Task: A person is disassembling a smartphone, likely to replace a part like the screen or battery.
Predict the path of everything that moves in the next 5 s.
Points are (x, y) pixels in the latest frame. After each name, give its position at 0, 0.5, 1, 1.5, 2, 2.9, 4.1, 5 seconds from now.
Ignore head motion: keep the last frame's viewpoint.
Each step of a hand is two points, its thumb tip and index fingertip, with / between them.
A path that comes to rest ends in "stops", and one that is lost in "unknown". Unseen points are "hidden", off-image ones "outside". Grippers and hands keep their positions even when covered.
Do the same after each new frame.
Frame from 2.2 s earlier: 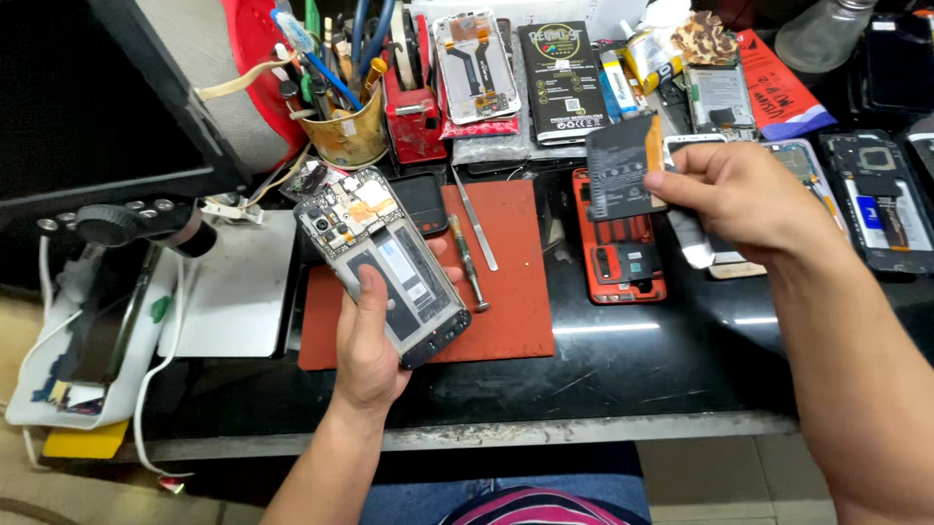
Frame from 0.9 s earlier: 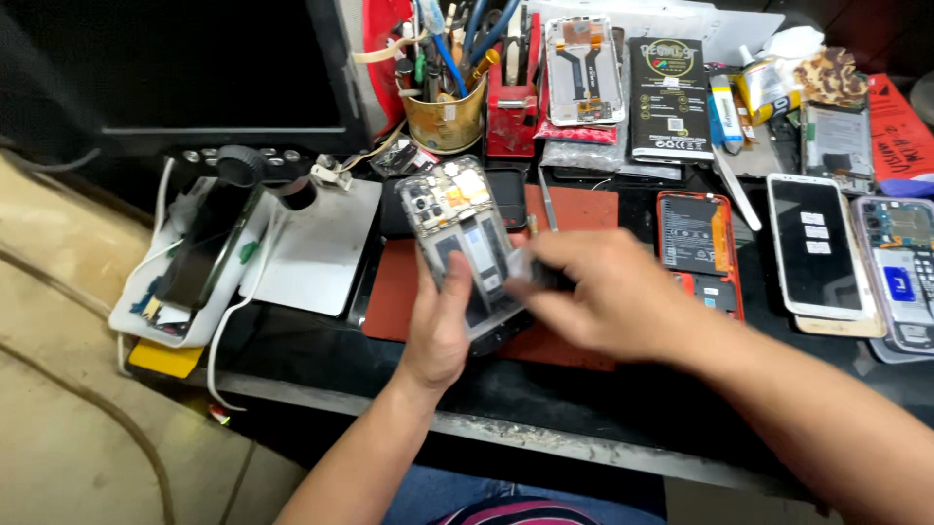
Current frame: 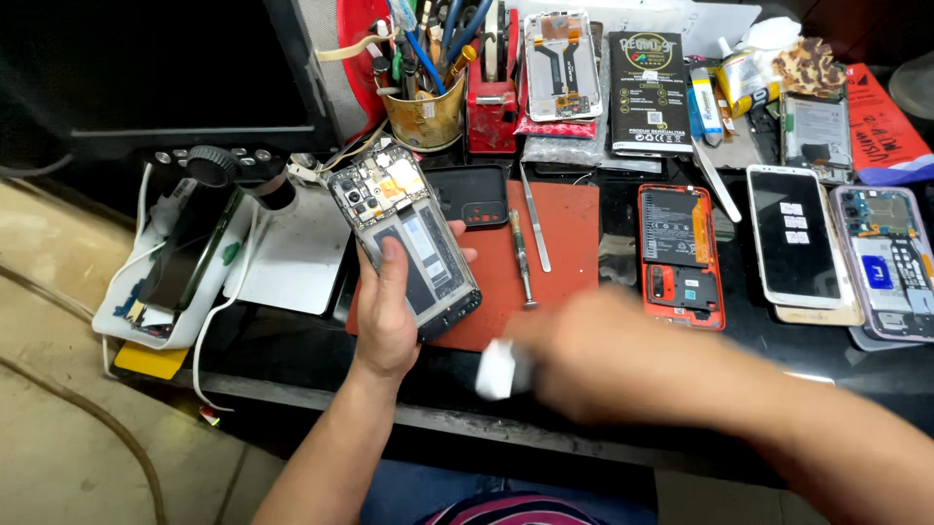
opened phone with exposed circuit board: (404, 239) (402, 241) (433, 200) (454, 195) (475, 193) (449, 201) (434, 201) (443, 202)
flat metal pry tool with black grip: (514, 372) (575, 220) stops
small precision screwdriver: (521, 260) (521, 260) (530, 270) (507, 303) (479, 310) (479, 317) (482, 318) (472, 318)
left hand: (389, 242)/(404, 199) (366, 239)/(398, 199) (389, 207)/(446, 168) (412, 204)/(477, 170) (444, 213)/(496, 195) (414, 221)/(474, 185) (395, 217)/(458, 176) (406, 219)/(465, 181)
right hand: (550, 375)/(533, 363) (509, 261)/(526, 220) (566, 261)/(553, 237) (536, 283)/(530, 274) (523, 294)/(518, 272) (516, 304)/(511, 265) (527, 294)/(522, 281) (526, 291)/(515, 272)

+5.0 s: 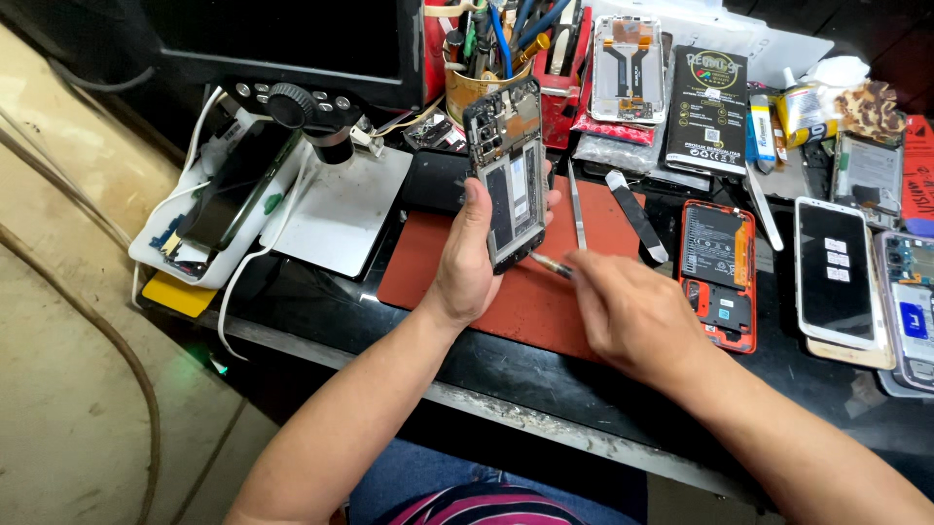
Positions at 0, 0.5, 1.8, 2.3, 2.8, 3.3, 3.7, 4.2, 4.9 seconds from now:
opened phone with exposed circuit board: (508, 175) (504, 175) (519, 179) (505, 174) (502, 175) (489, 170) (496, 173) (501, 176) (514, 180)
small precision screwdriver: (565, 273) (564, 271) (570, 263) (579, 269) (580, 269) (585, 265) (590, 261) (590, 264) (577, 256)
left hand: (472, 185)/(530, 159) (468, 183)/(528, 157) (481, 191)/(537, 171) (468, 179)/(533, 158) (468, 178)/(532, 160) (450, 170)/(508, 143) (455, 171)/(517, 149) (461, 175)/(527, 154) (481, 185)/(543, 173)
right hand: (571, 277)/(563, 257) (572, 277)/(566, 257) (584, 276)/(581, 262) (570, 281)/(570, 238) (572, 280)/(572, 243) (581, 274)/(577, 260) (584, 270)/(582, 253) (586, 270)/(581, 254) (593, 265)/(588, 242)

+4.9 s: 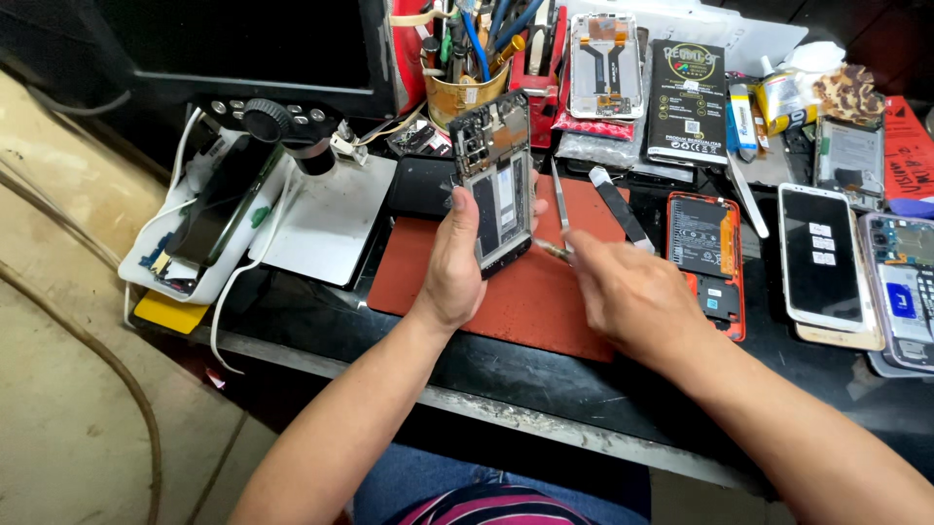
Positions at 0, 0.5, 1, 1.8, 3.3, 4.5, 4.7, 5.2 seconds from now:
opened phone with exposed circuit board: (493, 184) (485, 179) (484, 179) (465, 176) (482, 180) (486, 182) (480, 179) (475, 178)
small precision screwdriver: (562, 255) (561, 249) (563, 252) (571, 256) (574, 258) (573, 260) (574, 257) (552, 285)
left hand: (459, 191)/(522, 175) (450, 186)/(514, 163) (450, 185)/(513, 163) (423, 176)/(480, 146) (445, 190)/(511, 166) (449, 194)/(515, 167) (437, 187)/(503, 160) (432, 186)/(496, 154)
right hand: (578, 264)/(573, 241) (579, 258)/(568, 235) (586, 254)/(572, 230) (572, 262)/(567, 245) (572, 265)/(569, 251) (566, 266)/(567, 241) (572, 267)/(568, 248) (555, 289)/(545, 270)

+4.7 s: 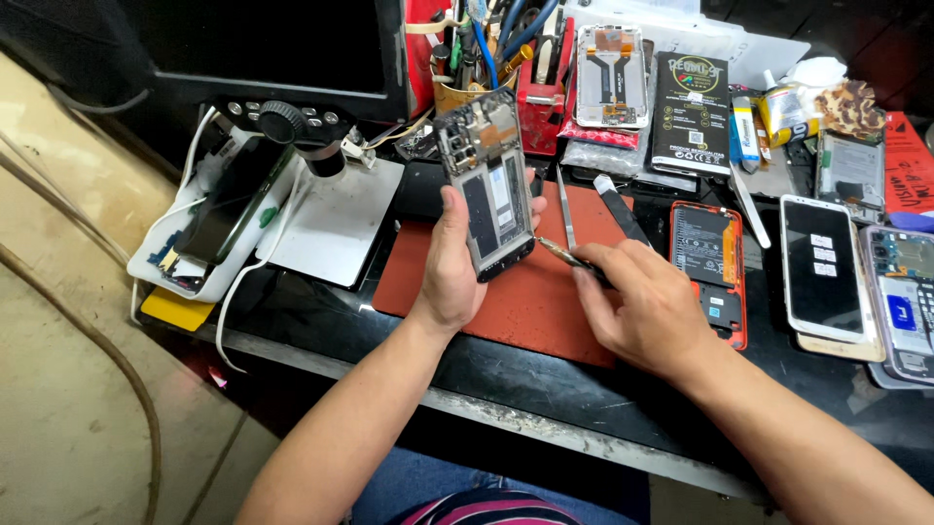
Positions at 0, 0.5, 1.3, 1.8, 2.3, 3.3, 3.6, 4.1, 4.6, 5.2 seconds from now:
opened phone with exposed circuit board: (487, 184) (483, 182) (515, 188) (507, 187) (501, 187) (508, 190) (500, 192) (482, 193) (499, 193) (513, 194)
small precision screwdriver: (578, 262) (556, 289) (544, 286) (549, 292) (549, 287) (557, 287) (550, 289) (554, 306) (540, 309) (526, 305)
left hand: (446, 190)/(511, 166) (441, 190)/(503, 160) (483, 209)/(531, 185) (475, 205)/(531, 184) (470, 206)/(524, 181) (476, 203)/(530, 175) (463, 204)/(515, 172) (435, 191)/(499, 165) (459, 203)/(514, 172) (485, 217)/(515, 174)
right hand: (576, 272)/(572, 253) (559, 293)/(549, 274) (549, 301)/(547, 281) (548, 298)/(542, 279) (550, 298)/(541, 273) (556, 296)/(554, 263) (554, 302)/(549, 279) (563, 312)/(555, 294) (546, 316)/(537, 295) (540, 319)/(534, 305)

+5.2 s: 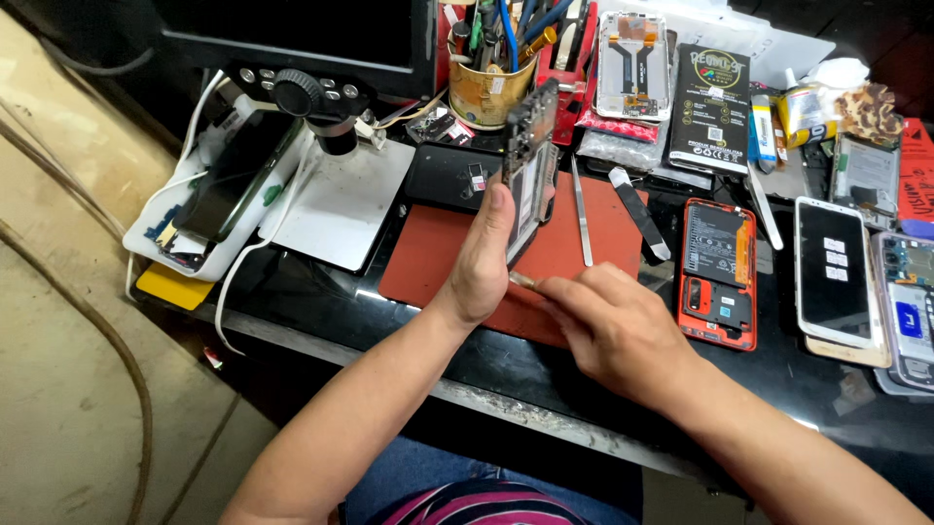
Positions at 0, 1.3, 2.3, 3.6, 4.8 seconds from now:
left hand: (499, 193)/(529, 151) (495, 192)/(524, 149) (487, 186)/(528, 155) (477, 180)/(535, 157) (505, 204)/(529, 148)
right hand: (549, 301)/(544, 287) (544, 305)/(540, 275) (545, 301)/(538, 278) (551, 297)/(546, 280) (558, 296)/(554, 263)

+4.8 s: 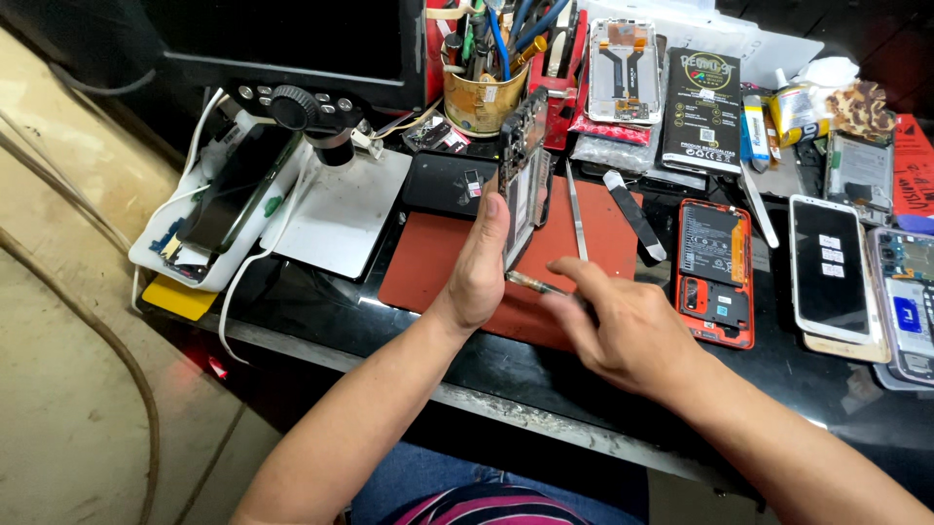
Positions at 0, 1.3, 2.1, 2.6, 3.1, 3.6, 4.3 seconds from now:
opened phone with exposed circuit board: (524, 178) (517, 176) (511, 177) (496, 185) (503, 181) (513, 192) (510, 206)
small precision screwdriver: (549, 290) (549, 291) (541, 288) (684, 248) (735, 315) hidden hidden
left hand: (498, 211)/(521, 156) (491, 195)/(513, 138) (487, 188)/(517, 136) (455, 183)/(516, 158) (462, 187)/(522, 157) (461, 191)/(550, 174) (447, 190)/(552, 184)
right hand: (554, 299)/(549, 267) (550, 301)/(544, 278) (547, 298)/(539, 281) (669, 256)/(681, 221) (741, 329)/(746, 323) (733, 350)/(726, 338) (600, 249)/(602, 257)

